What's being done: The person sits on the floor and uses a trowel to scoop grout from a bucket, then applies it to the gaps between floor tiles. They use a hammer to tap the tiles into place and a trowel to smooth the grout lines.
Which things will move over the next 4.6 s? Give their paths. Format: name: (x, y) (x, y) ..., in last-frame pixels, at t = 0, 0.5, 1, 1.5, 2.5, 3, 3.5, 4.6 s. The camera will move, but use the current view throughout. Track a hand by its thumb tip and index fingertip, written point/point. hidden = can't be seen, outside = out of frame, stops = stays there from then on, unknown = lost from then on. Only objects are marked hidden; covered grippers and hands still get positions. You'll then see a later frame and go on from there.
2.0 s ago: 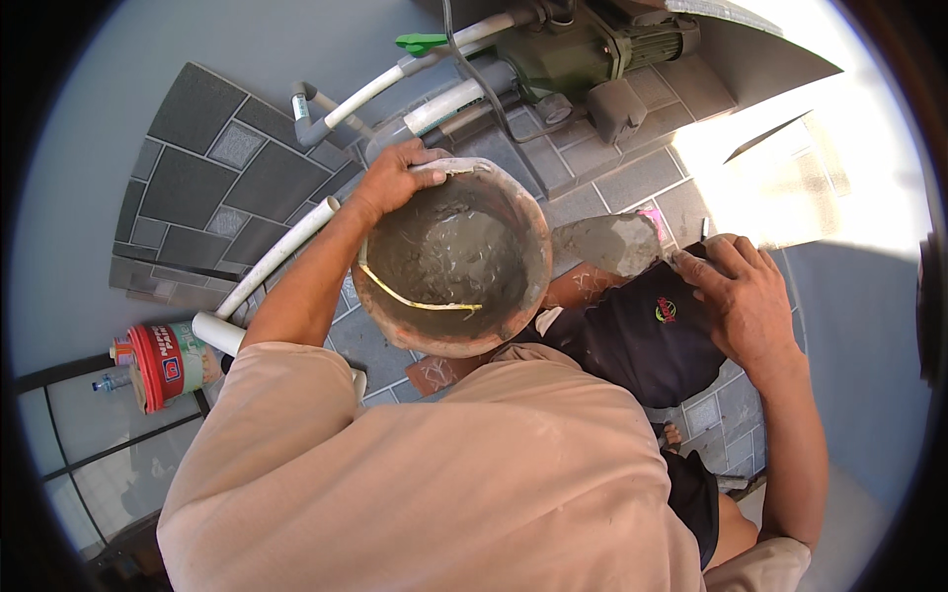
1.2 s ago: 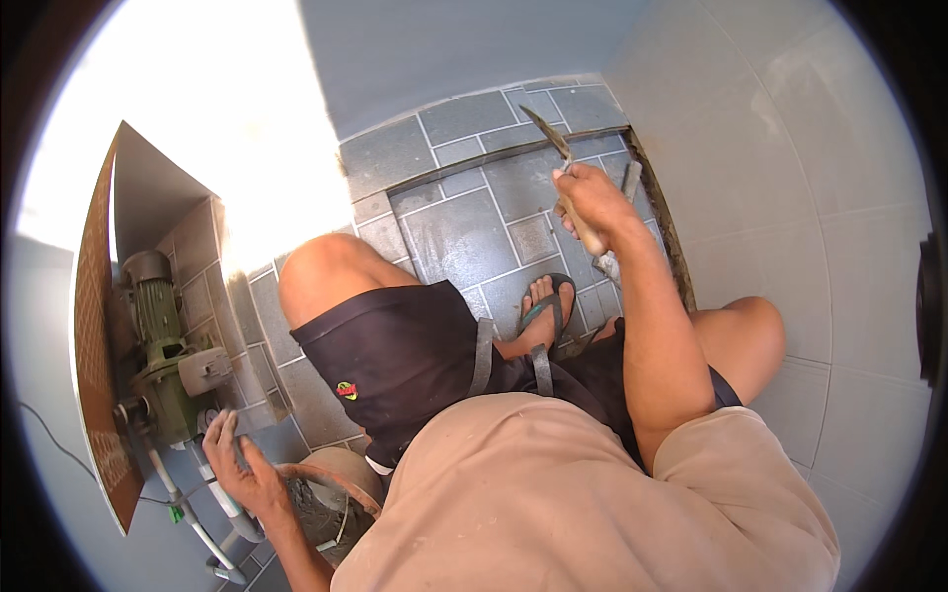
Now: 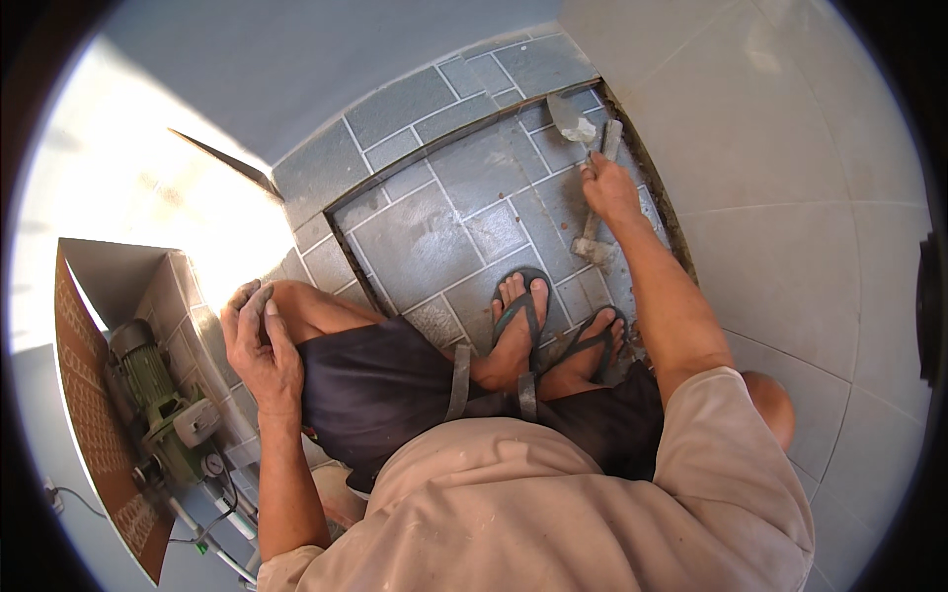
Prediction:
wooden-handled trowel: (584, 142) (590, 132) (589, 99) (599, 114) (598, 108) (594, 92) (634, 170) (643, 202)
narrow mortar-coated tile strip: hidden hidden hidden (556, 94) (554, 96) (551, 98) (557, 106) (524, 200)
left hand: (266, 307)/(268, 288) (267, 302)/(266, 285) (269, 301)/(268, 284) (495, 178)/(499, 188) (513, 112)/(512, 133) (509, 114)/(507, 134) (506, 129)/(509, 132) (439, 239)/(436, 254)
right hand: (586, 167)/(594, 162) (592, 165)/(596, 157) (601, 121)/(610, 128) (612, 146)/(612, 147) (604, 139)/(614, 140) (615, 114)/(625, 122) (621, 205)/(634, 202) (547, 96)/(563, 87)

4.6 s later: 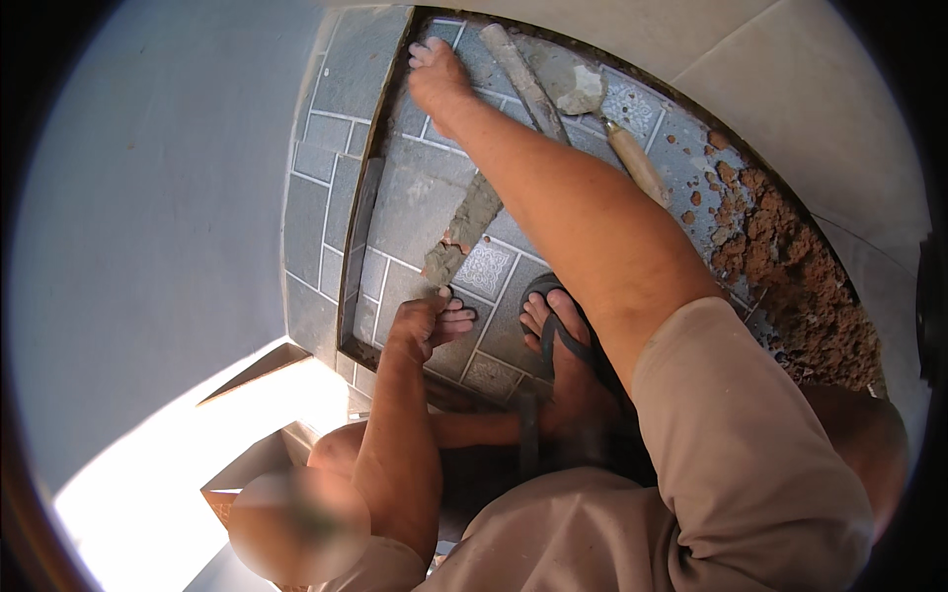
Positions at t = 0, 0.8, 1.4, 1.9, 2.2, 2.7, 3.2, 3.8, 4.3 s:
wooden-handled hammer: (545, 115) (554, 125) (435, 233) (468, 231) (453, 159) (429, 139) (431, 151) (436, 151) (445, 137)
left hand: (447, 292)/(457, 304) (398, 253)/(413, 253) (360, 212)/(390, 180) (433, 314)/(394, 242) (323, 252)/(296, 212) stops
right hand: (409, 72)/(421, 40) (563, 164)/(574, 128) (501, 245)/(505, 219) (465, 177)/(453, 178) (444, 134)/(443, 155) (427, 113)/(430, 132) (422, 128)/(424, 148) (420, 122)/(425, 143) (431, 100)/(432, 120)

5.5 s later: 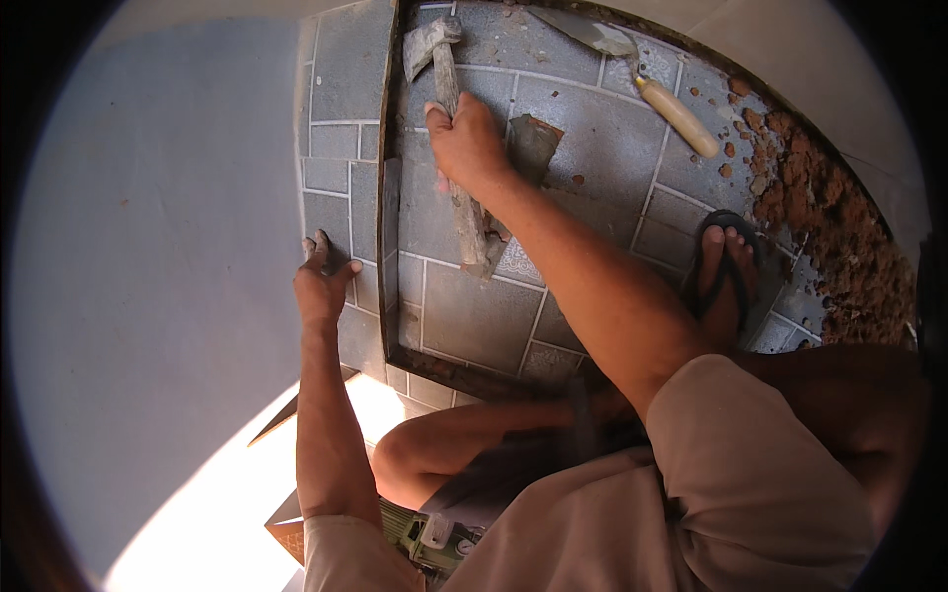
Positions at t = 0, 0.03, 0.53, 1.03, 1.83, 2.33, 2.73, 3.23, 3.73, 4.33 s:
wooden-handled hammer: (456, 136) (457, 135) (454, 128) (452, 130) (451, 154) (452, 156) (446, 146) (444, 118) (444, 118) (451, 137)
right hand: (426, 110)/(443, 125) (429, 111)/(446, 126) (427, 103)/(443, 116) (423, 109)/(440, 124) (423, 139)/(439, 152) (425, 140)/(443, 148) (422, 131)/(440, 135) (418, 102)/(437, 108) (418, 100)/(435, 108) (424, 116)/(439, 128)

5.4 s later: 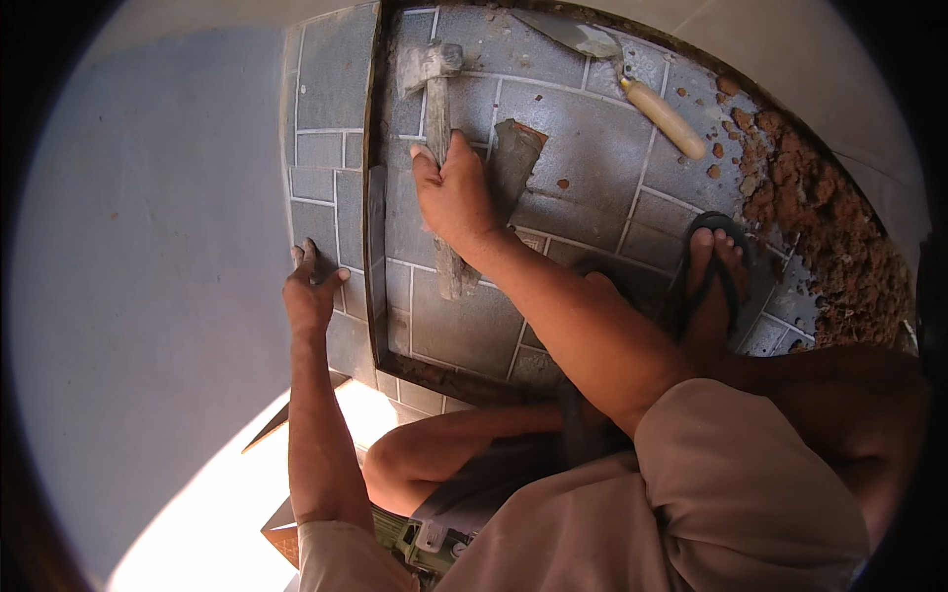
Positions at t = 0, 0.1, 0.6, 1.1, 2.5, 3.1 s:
wooden-handled hammer: (440, 160) (434, 165) (421, 163) (423, 143) (426, 114) (452, 103)
right hand: (412, 152)/(433, 161) (408, 153)/(430, 162) (400, 148)/(420, 153) (399, 128)/(418, 134) (402, 90)/(410, 98) (423, 72)/(430, 85)

